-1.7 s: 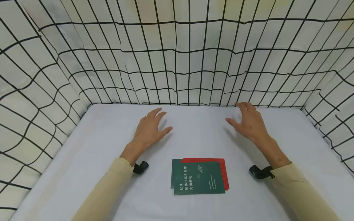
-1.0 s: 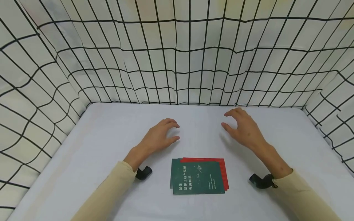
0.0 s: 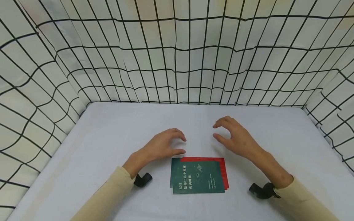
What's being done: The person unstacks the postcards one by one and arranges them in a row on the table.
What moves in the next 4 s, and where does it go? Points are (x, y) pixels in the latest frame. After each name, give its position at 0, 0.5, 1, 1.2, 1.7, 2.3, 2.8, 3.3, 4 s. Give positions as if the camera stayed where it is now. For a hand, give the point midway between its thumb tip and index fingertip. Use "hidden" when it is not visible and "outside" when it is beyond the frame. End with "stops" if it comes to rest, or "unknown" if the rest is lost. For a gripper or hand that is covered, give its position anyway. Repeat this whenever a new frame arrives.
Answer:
green postcard with small white text and planet drawing: (197, 177) (197, 177) (197, 177) (197, 177) (197, 177) (197, 178) (196, 173) (194, 169) (186, 152)
left hand: (178, 147) (180, 157) (181, 164) (181, 166) (181, 170) (181, 174) (180, 172) (180, 168) (171, 152)
right hand: (207, 132) (199, 145) (192, 159) (189, 164) (189, 173) (189, 180) (189, 176) (187, 173) (184, 157)

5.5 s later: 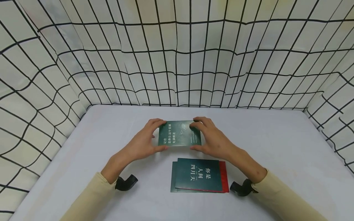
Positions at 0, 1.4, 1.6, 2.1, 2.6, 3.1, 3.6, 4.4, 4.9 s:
green postcard with small white text and planet drawing: (180, 133) (162, 126) (159, 125) (152, 123) (145, 122) (136, 121) (128, 121) (121, 122) (116, 124)
left hand: (160, 134) (141, 128) (138, 127) (132, 126) (125, 125) (118, 122) (110, 122) (102, 125) (95, 125)
right hand: (183, 137) (174, 124) (171, 125) (164, 127) (157, 127) (148, 128) (140, 128) (130, 131) (123, 134)

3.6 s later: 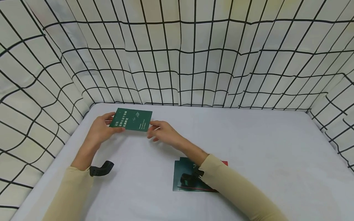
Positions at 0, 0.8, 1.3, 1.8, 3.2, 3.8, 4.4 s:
green postcard with small white text and planet drawing: (131, 120) (124, 121) (119, 122) (118, 123) stops
left hand: (113, 121) (105, 123) (98, 124) (97, 126) (98, 126) (107, 122) (125, 121)
right hand: (142, 127) (133, 130) (126, 132) (123, 134) (120, 134) (128, 133) (147, 128)

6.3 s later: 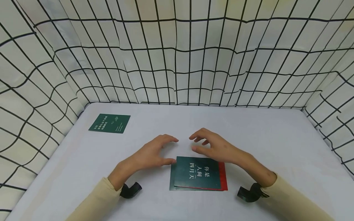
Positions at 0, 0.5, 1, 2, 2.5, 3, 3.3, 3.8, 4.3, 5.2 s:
teal postcard with large white characters: (197, 173) (197, 173) (197, 173) (198, 173) (198, 171) (197, 166) (196, 162) (192, 153) (190, 148) (181, 138)
left hand: (170, 151) (175, 161) (180, 165) (180, 170) (180, 169) (179, 164) (177, 160) (172, 154) (169, 150) (162, 140)
right hand: (184, 143) (190, 155) (192, 166) (191, 176) (191, 174) (191, 169) (191, 164) (194, 157) (194, 151) (187, 140)

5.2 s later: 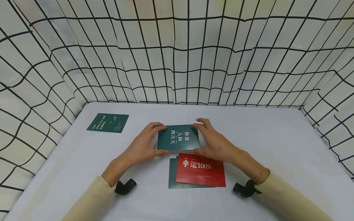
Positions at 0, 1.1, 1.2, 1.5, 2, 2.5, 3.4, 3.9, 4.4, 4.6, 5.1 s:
teal postcard with large white characters: (179, 138) (174, 132) (173, 131) (172, 129) (167, 128) (162, 128) (153, 129) (148, 127) (143, 125) stops
left hand: (161, 140) (156, 135) (155, 134) (151, 131) (145, 130) (140, 131) (131, 134) (127, 133) (123, 130) stops
right hand: (185, 139) (183, 128) (183, 127) (182, 125) (178, 125) (173, 128) (165, 130) (160, 130) (154, 128) stops

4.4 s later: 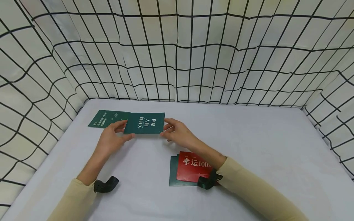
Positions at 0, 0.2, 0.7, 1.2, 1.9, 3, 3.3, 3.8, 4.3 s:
left hand: (125, 128) (124, 127) (125, 127) (124, 126) (123, 125) (126, 126) (133, 125) (142, 127) (151, 131)
right hand: (156, 126) (155, 127) (156, 126) (155, 124) (156, 120) (156, 124) (160, 125) (166, 127) (172, 130)

